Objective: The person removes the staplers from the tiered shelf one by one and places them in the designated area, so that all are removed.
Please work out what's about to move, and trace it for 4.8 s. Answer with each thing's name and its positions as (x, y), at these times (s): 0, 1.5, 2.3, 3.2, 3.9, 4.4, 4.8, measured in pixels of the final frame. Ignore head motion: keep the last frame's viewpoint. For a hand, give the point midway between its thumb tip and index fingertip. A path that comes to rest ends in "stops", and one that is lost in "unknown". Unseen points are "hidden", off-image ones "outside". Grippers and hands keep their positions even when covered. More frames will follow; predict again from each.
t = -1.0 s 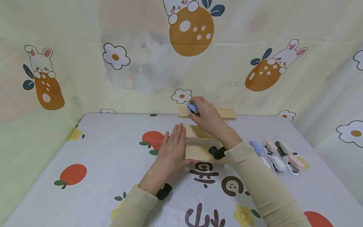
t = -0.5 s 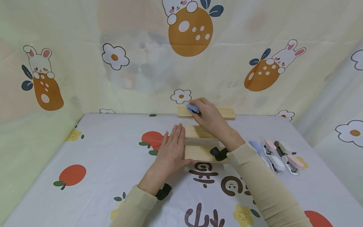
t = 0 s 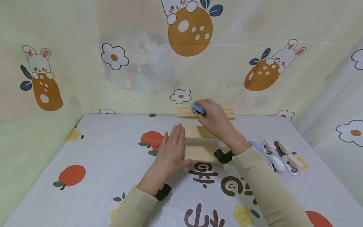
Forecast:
small blue stapler: (198, 110) (227, 120) (239, 129) (256, 141) (269, 148) (274, 156) (275, 165)
right hand: (201, 109) (229, 120) (241, 130) (256, 140) (268, 148) (273, 156) (273, 164)

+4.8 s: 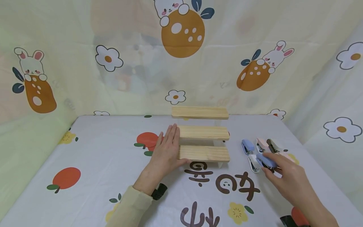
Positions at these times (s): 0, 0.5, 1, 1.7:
small blue stapler: (267, 162) (267, 171) (265, 179) (263, 181)
right hand: (265, 161) (265, 170) (264, 177) (260, 179)

